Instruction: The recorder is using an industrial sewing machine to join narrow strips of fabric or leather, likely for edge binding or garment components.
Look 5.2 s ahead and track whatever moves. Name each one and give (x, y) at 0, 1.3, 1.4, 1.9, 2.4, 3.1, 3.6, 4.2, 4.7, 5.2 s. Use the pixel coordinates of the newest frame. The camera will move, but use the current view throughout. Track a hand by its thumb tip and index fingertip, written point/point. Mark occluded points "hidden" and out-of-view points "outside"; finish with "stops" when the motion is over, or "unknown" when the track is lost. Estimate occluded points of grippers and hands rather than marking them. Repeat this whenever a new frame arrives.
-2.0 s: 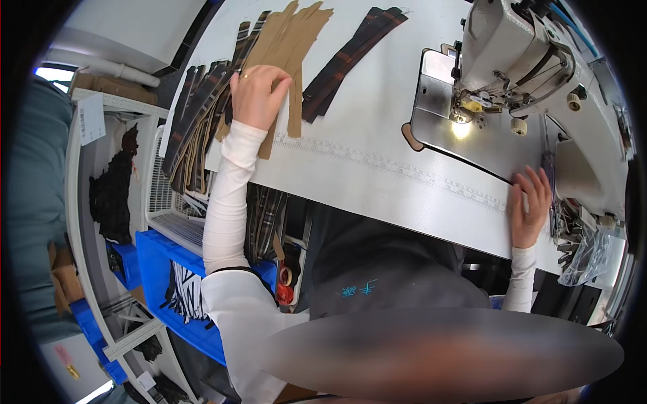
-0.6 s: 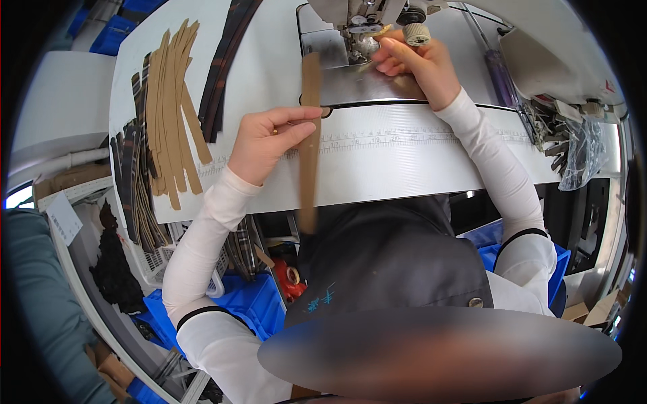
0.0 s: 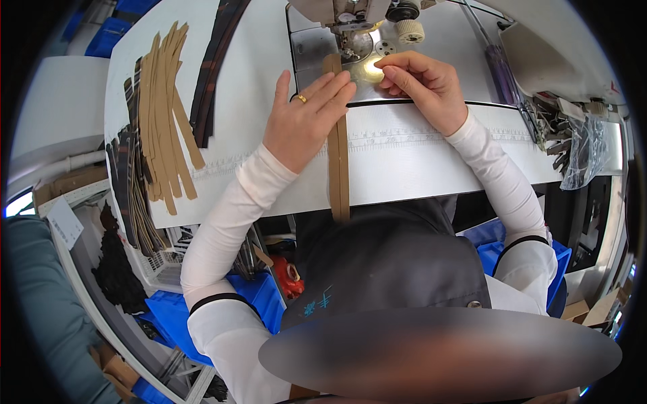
tan fabric strip: (338, 139) (347, 132) (343, 135) (341, 144) (350, 144) (368, 134) (368, 134) (368, 134) (347, 139) (356, 133)
dark olive metal-toothed zipper: hidden hidden hidden hidden hidden (433, 154) (432, 197) (418, 182) (421, 153) (423, 154)
left hand: (344, 120)/(347, 84) (326, 81)/(331, 57) (321, 84)/(325, 61) (318, 76)/(328, 60) (327, 85)/(341, 70) (423, 149)/(438, 170) (404, 238)/(413, 240) (381, 178)/(379, 143) (348, 97)/(343, 56) (352, 93)/(351, 60)
right hand: (389, 72)/(376, 65) (568, 126)/(571, 114) (563, 139)/(565, 124) (571, 129)/(569, 115) (593, 142)/(591, 135) (457, 147)/(452, 125) (451, 162)/(478, 156) (440, 141)/(424, 117) (437, 138)/(417, 117) (442, 138)/(429, 125)

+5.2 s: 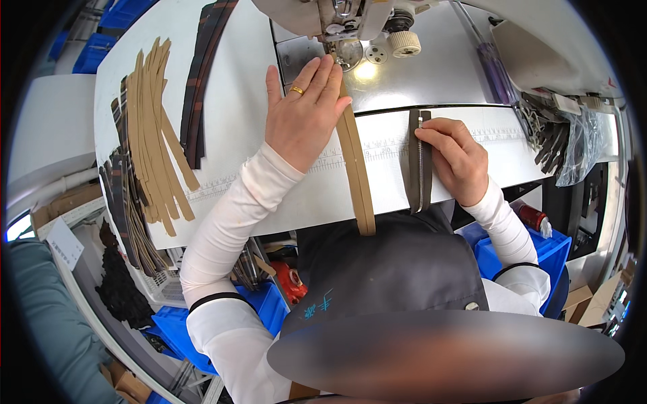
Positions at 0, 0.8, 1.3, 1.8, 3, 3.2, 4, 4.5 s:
tan fabric strip: (351, 144) (349, 139) (347, 137) (345, 141) (339, 147) (343, 151) (347, 205) (347, 205)
dark olive metal-toothed zipper: (420, 162) (373, 137) (376, 136) (368, 133) (363, 139) (371, 143) (368, 133) (367, 138)
dark plaid fabric strip: hidden hidden hidden hidden hidden (109, 123) (132, 102) (250, 194)
left hand: (344, 102)/(341, 68) (334, 98)/(336, 69) (335, 96)/(331, 70) (327, 88)/(330, 68) (325, 88)/(328, 70) (336, 86)/(336, 67) (135, 95)/(130, 101) (241, 174)/(260, 144)
right hand: (438, 143)/(425, 132) (378, 79)/(365, 69) (385, 78)/(369, 69) (361, 82)/(353, 71) (361, 89)/(345, 72) (359, 102)/(345, 72) (363, 100)/(350, 73) (356, 97)/(344, 72)

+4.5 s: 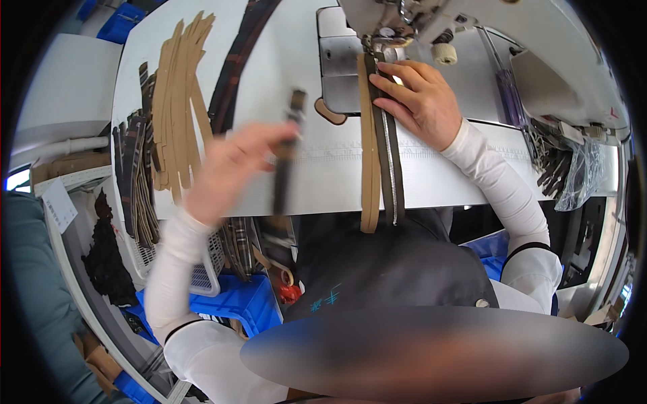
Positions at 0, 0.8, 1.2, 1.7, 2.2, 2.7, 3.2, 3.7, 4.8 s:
dark olive metal-toothed zipper: (388, 141) (383, 142) (382, 145) stops
dark plaid fabric strip: (284, 167) (369, 131) (379, 126) (380, 129) (377, 131) stops
left hand: (268, 153)/(290, 128) (349, 95)/(364, 77) (355, 93)/(371, 75) (355, 91)/(372, 73) (347, 84)/(363, 71) (336, 82)/(367, 68) (349, 93)/(368, 73) (352, 93)/(368, 71) (349, 91)/(372, 67)
right hand: (384, 102)/(376, 77) (378, 108)/(375, 81) stops

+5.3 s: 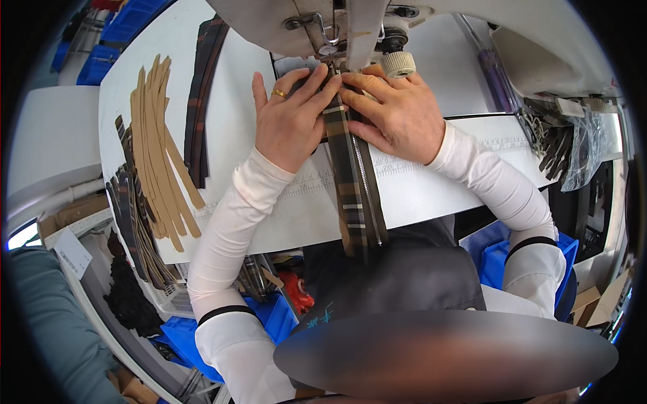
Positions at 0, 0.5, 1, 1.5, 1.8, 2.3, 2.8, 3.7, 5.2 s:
left hand: (322, 108)/(336, 78) (328, 107)/(336, 77) (315, 103)/(334, 82) (331, 108)/(341, 83) (343, 117)/(343, 84) (340, 112)/(340, 80) (342, 113)/(341, 80) (345, 111)/(338, 78) (330, 109)/(338, 87)
right hand: (352, 124)/(350, 95) (353, 124)/(350, 93) (352, 121)/(347, 92) (357, 108)/(350, 79) (359, 100)/(349, 73) (358, 96)/(349, 69) (360, 53)/(364, 54) (359, 63)/(376, 62) (377, 78)/(383, 78)

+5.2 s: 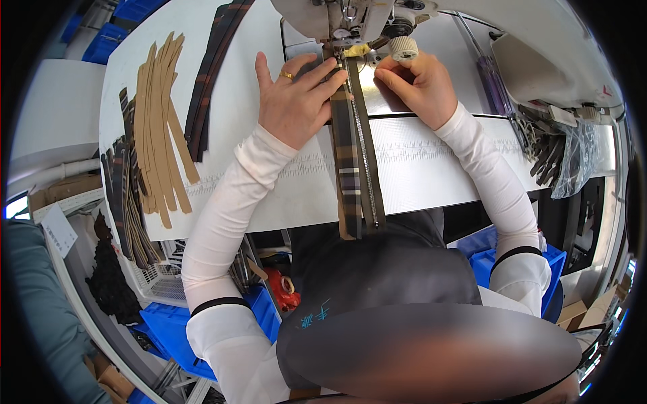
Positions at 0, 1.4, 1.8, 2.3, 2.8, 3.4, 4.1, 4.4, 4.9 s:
tan fabric strip: (342, 220) (354, 228) (358, 227) (358, 220) (357, 219) hidden hidden hidden hidden
left hand: (332, 98)/(343, 77) (335, 209)/(349, 197) (335, 210)/(352, 197) (350, 209)/(347, 201) (352, 209)/(344, 203) (342, 210)/(354, 198) (325, 95)/(327, 78) (331, 90)/(332, 75) (336, 110)/(335, 79)
right hand: (380, 71)/(385, 72) (379, 216)/(362, 207) (385, 218)/(372, 206) (378, 228)/(372, 221) (376, 227)/(372, 220) (370, 229)/(371, 221) (380, 220)/(363, 202) (385, 220)/(367, 199) (386, 219)/(366, 203)

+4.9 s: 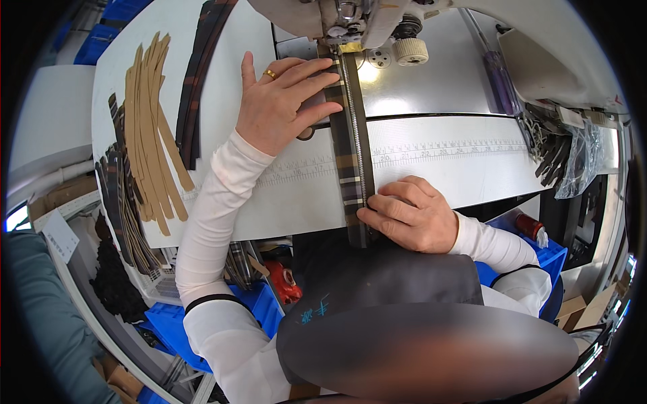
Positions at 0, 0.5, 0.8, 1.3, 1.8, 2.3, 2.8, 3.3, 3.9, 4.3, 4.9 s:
dark olive metal-toothed zipper: (359, 139) (358, 133) (357, 123) (354, 102) (350, 80) (349, 77) (349, 74) (346, 66) (346, 64) (346, 60) (352, 62)
dark plaid fabric strip: (344, 142) (342, 135) (341, 125) (340, 112) (337, 88) (338, 89) (337, 84) (335, 77) (334, 64) stops
left hand: (334, 111)/(331, 76) (331, 111)/(331, 79) (329, 108)/(332, 75) (331, 103)/(330, 79) (332, 105)/(331, 81) (330, 105)/(329, 78) (335, 108)/(331, 78) (332, 104)/(332, 74) (328, 93)/(335, 74) (324, 85)/(333, 65) (317, 76)/(324, 65)
right hand: (387, 223)/(367, 209) (387, 213)/(365, 199) (378, 211)/(366, 190) (376, 209)/(364, 185) (376, 182)/(360, 157) (372, 157)/(360, 133) (367, 128)/(354, 105) (357, 102)/(346, 81) (364, 97)/(350, 82) (364, 88)/(346, 68) (377, 51)/(373, 61)

